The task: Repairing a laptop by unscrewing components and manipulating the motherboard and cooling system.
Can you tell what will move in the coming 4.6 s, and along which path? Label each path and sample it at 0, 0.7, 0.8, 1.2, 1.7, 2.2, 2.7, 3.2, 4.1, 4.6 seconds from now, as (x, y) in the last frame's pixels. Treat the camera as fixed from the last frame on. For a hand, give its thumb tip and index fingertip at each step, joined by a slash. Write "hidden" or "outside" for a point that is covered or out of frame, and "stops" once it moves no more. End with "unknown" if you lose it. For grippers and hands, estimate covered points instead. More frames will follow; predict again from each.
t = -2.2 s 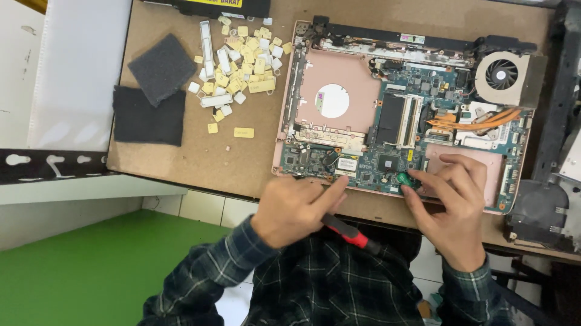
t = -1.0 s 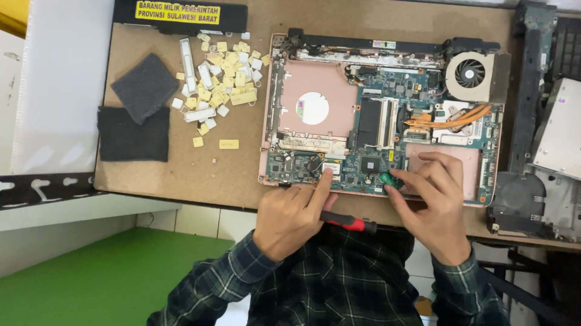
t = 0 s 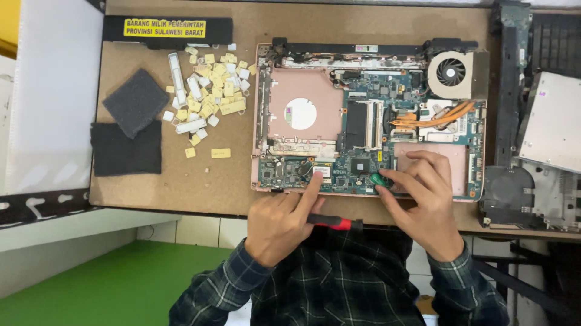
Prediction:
red and black screwdriver: (314, 219) (340, 206) (353, 179) (362, 162) (345, 131) (363, 117) (344, 110) (342, 98) (297, 73) (296, 74)
left hand: (316, 200)/(321, 179) (345, 188)/(347, 157) (356, 177)/(364, 140) (354, 166)/(361, 124) (340, 137)/(345, 115) (355, 135)/(357, 113) (350, 127)/(341, 127) (356, 114)/(356, 112) (320, 83)/(324, 76) (317, 83)/(321, 78)
right hand: (377, 183)/(381, 171) (379, 184)/(383, 172) (381, 184)/(385, 174) (381, 186)/(387, 179) (380, 185)/(382, 173) (380, 185)/(382, 173) (380, 186)/(382, 174) (375, 163)/(374, 154) (350, 140)/(357, 126) (355, 131)/(362, 131)

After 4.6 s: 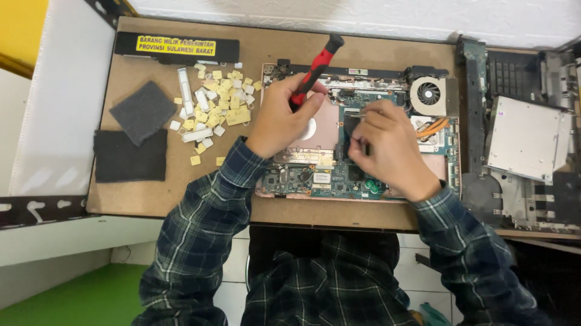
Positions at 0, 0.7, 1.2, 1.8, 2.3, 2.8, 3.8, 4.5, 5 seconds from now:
red and black screwdriver: (304, 89) (304, 91) (302, 85) (310, 89) (297, 78) (286, 76) (277, 87) (262, 91) (237, 77)
open pink laptop chassis with motherboard: (358, 134) (358, 134) (358, 134) (358, 134) (358, 134) (358, 134) (363, 135) (367, 136) (373, 126)
left hand: (323, 97)/(326, 92) (323, 99)/(327, 92) (317, 96)/(323, 91) (331, 105)/(330, 92) (311, 81)/(315, 82) (310, 75)/(315, 78) (281, 93)/(284, 84) (260, 97)/(270, 85) (268, 57)/(248, 70)
right hand: (352, 141)/(358, 141) (350, 142)/(349, 135) (342, 155)/(340, 135) (334, 169)/(346, 123) (315, 224)/(316, 188) (403, 226)/(437, 196) (450, 188)/(470, 163) (462, 205)/(470, 172) (459, 209)/(473, 182)

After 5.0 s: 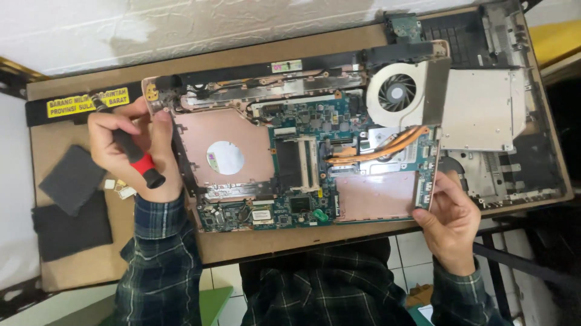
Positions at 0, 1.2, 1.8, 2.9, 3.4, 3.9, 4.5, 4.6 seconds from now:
red and black screwdriver: (125, 142) (83, 171) (79, 175) (141, 134) (143, 139) stops
open pink laptop chassis with motherboard: (302, 145) (303, 154) (302, 156) (295, 142) (286, 146) (289, 153) stops
left hand: (157, 109)/(135, 131) (123, 140)/(102, 160) (114, 141)/(100, 165) (163, 113)/(152, 124) (164, 119)/(152, 131) (165, 124)/(153, 135) stops
right hand: (415, 210)/(427, 176) (406, 195)/(425, 172) (407, 196)/(431, 164) (410, 190)/(410, 158) (412, 192)/(403, 158) (417, 199)/(410, 167) stops

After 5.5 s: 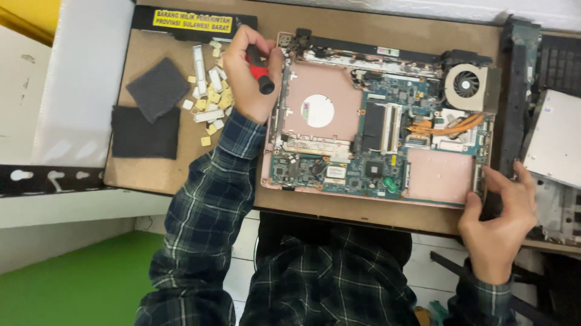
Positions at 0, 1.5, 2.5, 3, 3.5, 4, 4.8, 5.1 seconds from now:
red and black screwdriver: (255, 62) (265, 57) (263, 55) (264, 57) (265, 59) (396, 37) (527, 37) (565, 57)
open pink laptop chassis with motherboard: (381, 121) (384, 124) (383, 123) (377, 124) (373, 126) (382, 126) (392, 120) (396, 122)
left hand: (274, 47)/(267, 53) (286, 50)/(280, 54) (286, 49)/(279, 55) (287, 48)/(278, 55) (286, 50)/(280, 56) (443, 28)/(429, 41) (534, 60)/(549, 43) (523, 83)/outside
right hand: (475, 195)/(485, 170) (482, 197)/(493, 173) (483, 196)/(494, 173) (483, 194)/(493, 176) (475, 195)/(493, 174) (491, 195)/(500, 175) (493, 191)/(556, 177) (495, 193)/(566, 183)

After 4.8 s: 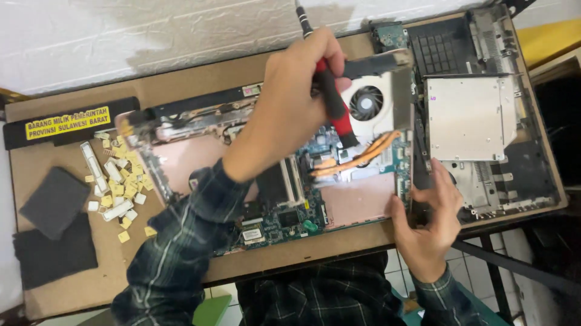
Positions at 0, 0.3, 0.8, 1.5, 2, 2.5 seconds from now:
red and black screwdriver: (322, 72) (337, 92) (326, 75) (212, 87) (56, 299) (65, 309)
open pink laptop chassis with motherboard: (283, 158) (282, 162) (283, 159) (297, 168) (293, 162) (293, 162)
left hand: (347, 85)/(335, 76) (328, 118)/(349, 98) (348, 81)/(336, 77) (244, 81)/(220, 89) (94, 280)/(70, 298) (94, 282)/(77, 306)
right hand: (397, 196)/(438, 170) (400, 197)/(445, 175) (397, 196)/(440, 168) (392, 195)/(413, 173) (389, 196)/(407, 173) (390, 197)/(407, 175)

